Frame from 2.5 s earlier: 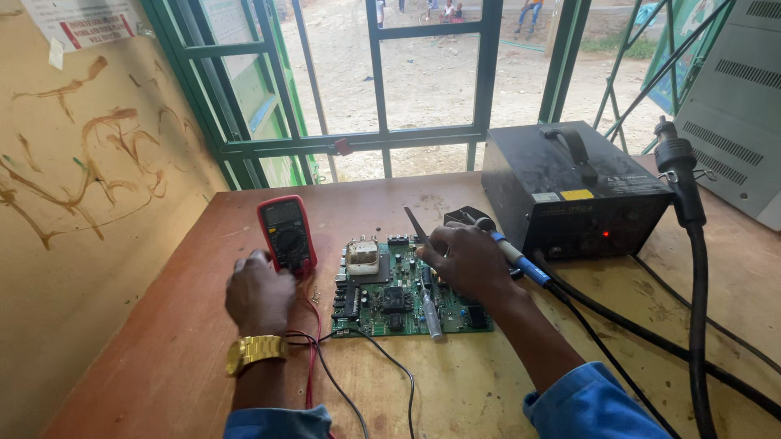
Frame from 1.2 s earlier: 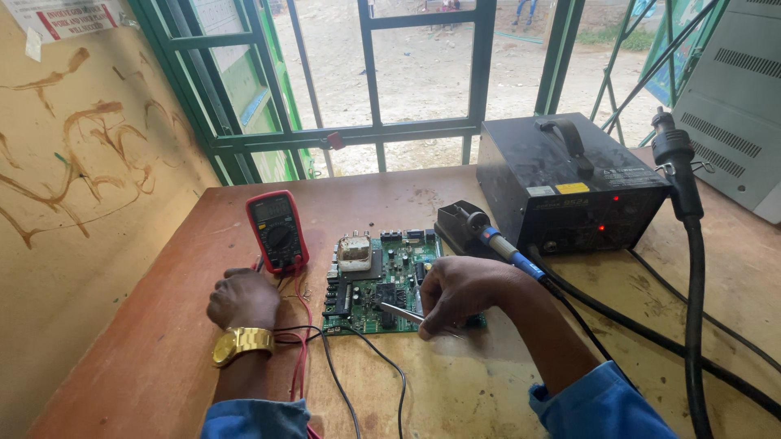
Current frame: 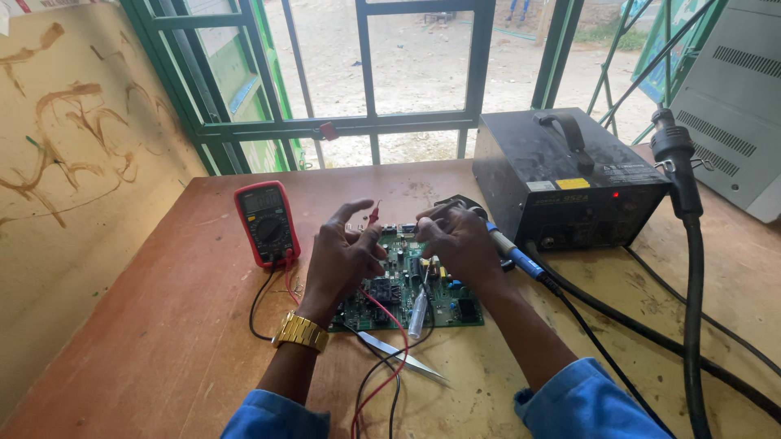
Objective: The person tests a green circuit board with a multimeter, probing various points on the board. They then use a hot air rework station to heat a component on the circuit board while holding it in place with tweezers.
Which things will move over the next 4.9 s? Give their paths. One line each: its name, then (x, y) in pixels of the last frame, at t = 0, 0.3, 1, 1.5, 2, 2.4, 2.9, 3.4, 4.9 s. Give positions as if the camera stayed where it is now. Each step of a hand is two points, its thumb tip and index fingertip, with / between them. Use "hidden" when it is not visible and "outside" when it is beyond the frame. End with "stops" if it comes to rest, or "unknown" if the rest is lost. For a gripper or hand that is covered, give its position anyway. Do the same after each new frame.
clear-handled screwdriver: (420, 306) (420, 306) (420, 306) (420, 306) (417, 305) (425, 315) (428, 325) stops
red multimeter probe: (372, 221) (357, 237) hidden hidden (357, 248) (231, 218) (217, 229) (272, 227) (263, 225)
black multimeter probe: (437, 216) (447, 211) (428, 223) (435, 219) (418, 255) (416, 261) (421, 257) (416, 255) (421, 247)
small white flux container: (349, 242) (350, 241) (343, 212) (332, 212) (321, 211) stops
left hand: (379, 226)/(373, 203) (358, 226)/(346, 210) (353, 214)/(332, 185) (346, 199)/(332, 187) (345, 233)/(365, 203) (250, 221)/(214, 197) (240, 222)/(218, 202) (281, 225)/(276, 199) (265, 238)/(275, 201)
right hand: (419, 219)/(413, 232) (431, 216)/(419, 209) (417, 222)/(406, 219) (422, 219)/(411, 216) (407, 287)/(408, 271) (421, 303)/(405, 272) (411, 292)/(412, 271) (397, 275)/(402, 263) (404, 258)/(405, 250)

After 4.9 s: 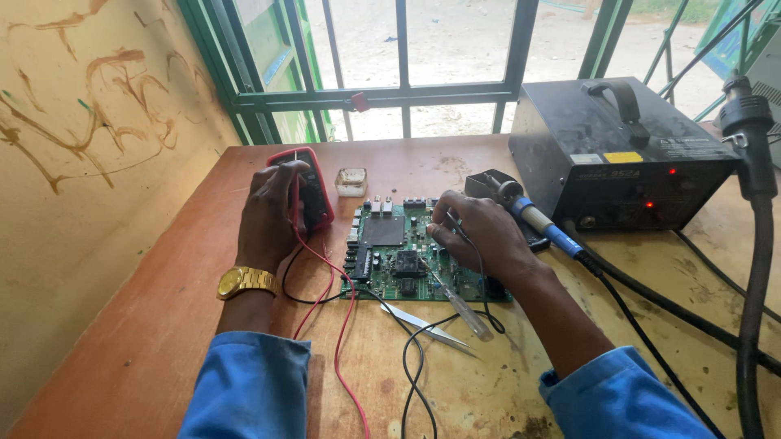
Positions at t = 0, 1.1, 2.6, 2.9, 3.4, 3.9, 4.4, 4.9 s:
red multimeter probe: (295, 193) (296, 195) (283, 193) (282, 194) (284, 195) (286, 195) (284, 198) (221, 191)
left hand: (297, 206)/(307, 169) (315, 200)/(296, 168) (297, 213)/(290, 172) (294, 205)/(290, 170) (296, 200)/(290, 168) (307, 199)/(290, 169) (310, 197)/(284, 171) (221, 194)/(215, 178)

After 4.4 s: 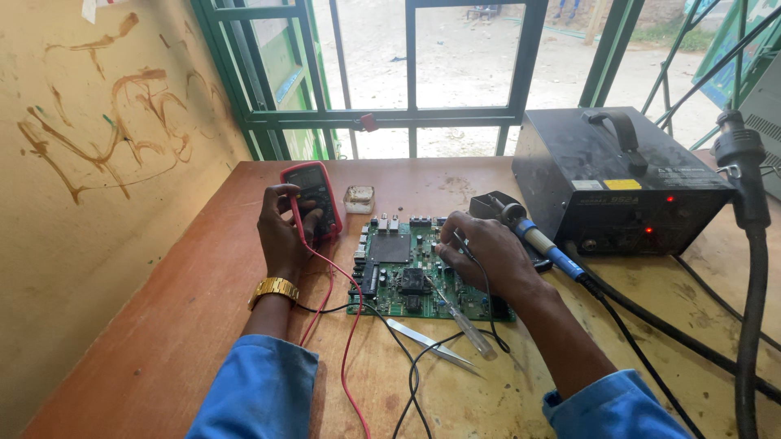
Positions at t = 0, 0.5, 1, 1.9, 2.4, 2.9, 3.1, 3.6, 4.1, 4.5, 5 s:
red multimeter probe: (295, 212) (236, 204) (291, 226) (297, 223) (298, 224) (254, 208) (264, 211) (421, 235) (421, 229) (417, 239) (414, 244)
black multimeter probe: (459, 238) (460, 236) (459, 236) (457, 238) (457, 238) (459, 237) (459, 238) (460, 222) (465, 229) (463, 236) (460, 240)
left hand: (320, 212)/(297, 187) (236, 207)/(230, 191) (310, 224)/(306, 208) (309, 212)/(305, 208) (308, 211)/(305, 208) (270, 216)/(268, 199) (269, 199)/(282, 195) (432, 241)/(433, 229) (428, 234)/(434, 223) (429, 240)/(437, 229) (427, 242)/(435, 234)
right hand: (441, 251)/(442, 243) (440, 238)/(442, 239) (439, 234)/(442, 240) (437, 237)/(439, 241) (437, 237)/(439, 241) (440, 236)/(441, 239) (438, 234)/(440, 238) (454, 202)/(445, 218) (447, 219)/(439, 221) (440, 224)/(429, 229) (428, 225)/(426, 232)

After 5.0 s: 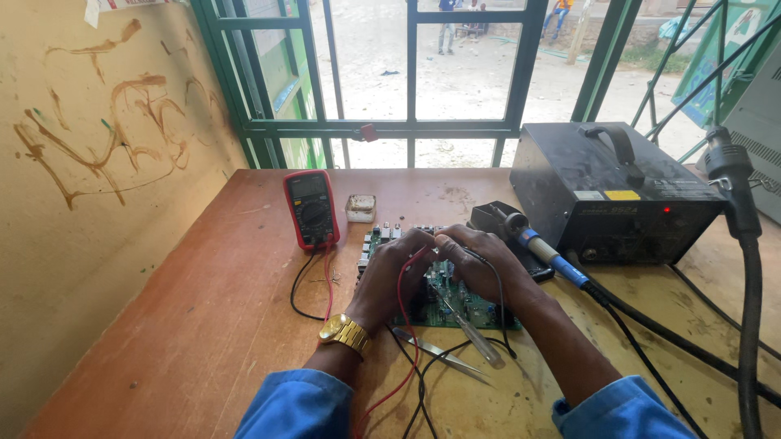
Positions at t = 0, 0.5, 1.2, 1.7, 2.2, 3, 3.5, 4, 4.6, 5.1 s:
red multimeter probe: (420, 254) (422, 264) (408, 264) (404, 257) (412, 268) (411, 267) (404, 262) (406, 262) (406, 260) (384, 244)
black multimeter probe: (465, 250) (465, 262) (470, 254) (480, 256) (468, 267) (463, 260) (482, 235) (470, 245) (461, 250) (466, 245)
left hand: (433, 252)/(440, 244) (432, 267)/(436, 262) (407, 259)/(408, 253) (429, 258)/(418, 265) (438, 270)/(423, 276) (435, 269)/(426, 274) (426, 261)/(419, 266) (428, 262)/(421, 269) (429, 261)/(425, 266) (408, 237)/(416, 237)
right hand: (434, 235)/(429, 242) (447, 278)/(444, 259) (454, 257)/(448, 248) (449, 243)/(451, 269) (439, 250)/(446, 273) (437, 248)/(441, 281) (470, 219)/(469, 240) (447, 238)/(452, 266) (441, 241)/(440, 272) (448, 234)/(445, 266)

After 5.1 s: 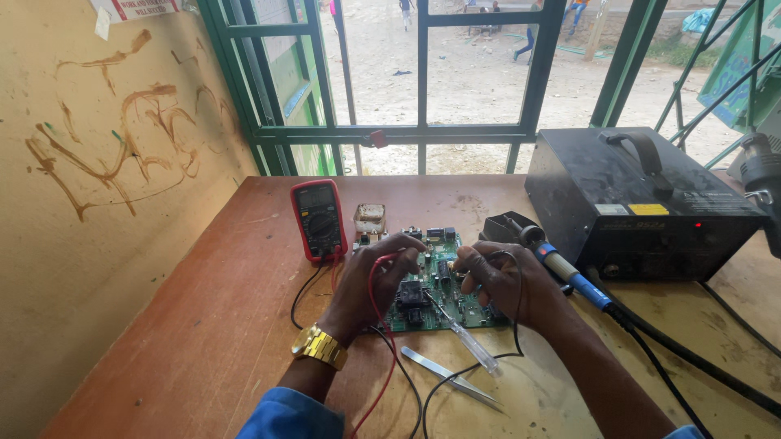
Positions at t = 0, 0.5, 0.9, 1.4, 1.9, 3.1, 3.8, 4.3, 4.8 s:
clear-handled screwdriver: (463, 333) (461, 326) (478, 308) (499, 286) (520, 297) hidden hidden hidden hidden
red multimeter probe: (392, 257) (376, 256) (369, 261) (370, 261) (366, 262) (383, 254) (375, 249) (360, 241) (378, 252)
black multimeter probe: (478, 259) (468, 296) (485, 273) (490, 271) (446, 297) (469, 242) (466, 246) (446, 242) (451, 247)
left hand: (417, 250)/(426, 250) (381, 267)/(404, 253) (392, 261)/(397, 256) (385, 266)/(387, 256) (379, 269)/(380, 257) (404, 258)/(401, 254) (391, 247)/(395, 240) (375, 237)/(377, 235) (400, 249)/(403, 254)
right hand: (459, 247)/(456, 280) (472, 329)/(463, 311) (473, 299)/(472, 286) (487, 290)/(481, 276) (415, 326)/(435, 307) (471, 241)/(463, 235) (457, 244)/(443, 235) (444, 243)/(438, 230) (460, 226)/(452, 242)

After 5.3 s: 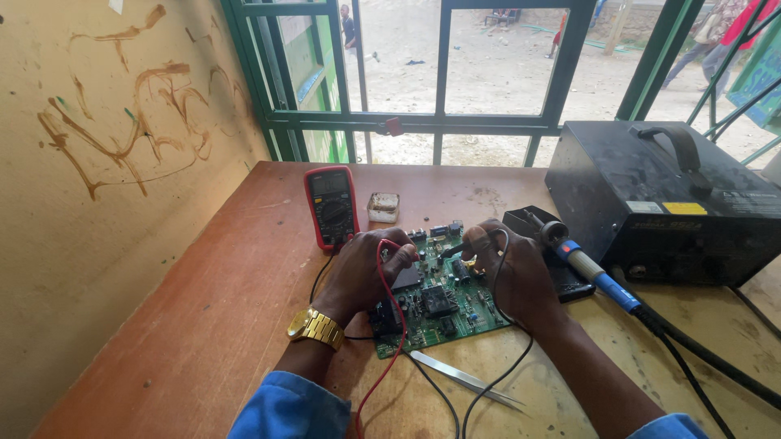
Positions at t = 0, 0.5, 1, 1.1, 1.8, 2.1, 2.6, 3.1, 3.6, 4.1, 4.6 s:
red multimeter probe: (394, 245) (395, 247) (395, 246) (395, 246) (397, 246) (404, 247) (405, 248) (407, 248) (405, 244) (367, 228) (365, 229)
black multimeter probe: (461, 248) (452, 252) (453, 254) (451, 254) (451, 254) (460, 243) (487, 241) (489, 251) (485, 252) stops
left hand: (414, 248)/(413, 256) (414, 249)/(415, 259) (414, 245)/(416, 259) (413, 245)/(416, 259) (416, 244)/(415, 259) (424, 249)/(420, 261) (429, 251)/(423, 265) (431, 252)/(426, 263) (436, 247)/(430, 268) (383, 227)/(380, 235) (382, 229)/(385, 238)
right hand: (468, 223)/(460, 244) (457, 236)/(450, 251) (458, 235)/(448, 256) (457, 234)/(447, 256) (455, 235)/(445, 254) (461, 230)/(446, 243) (491, 215)/(485, 238) (486, 234)/(489, 258) (483, 233)/(486, 259) (483, 235)/(485, 259) (477, 240)/(474, 260)

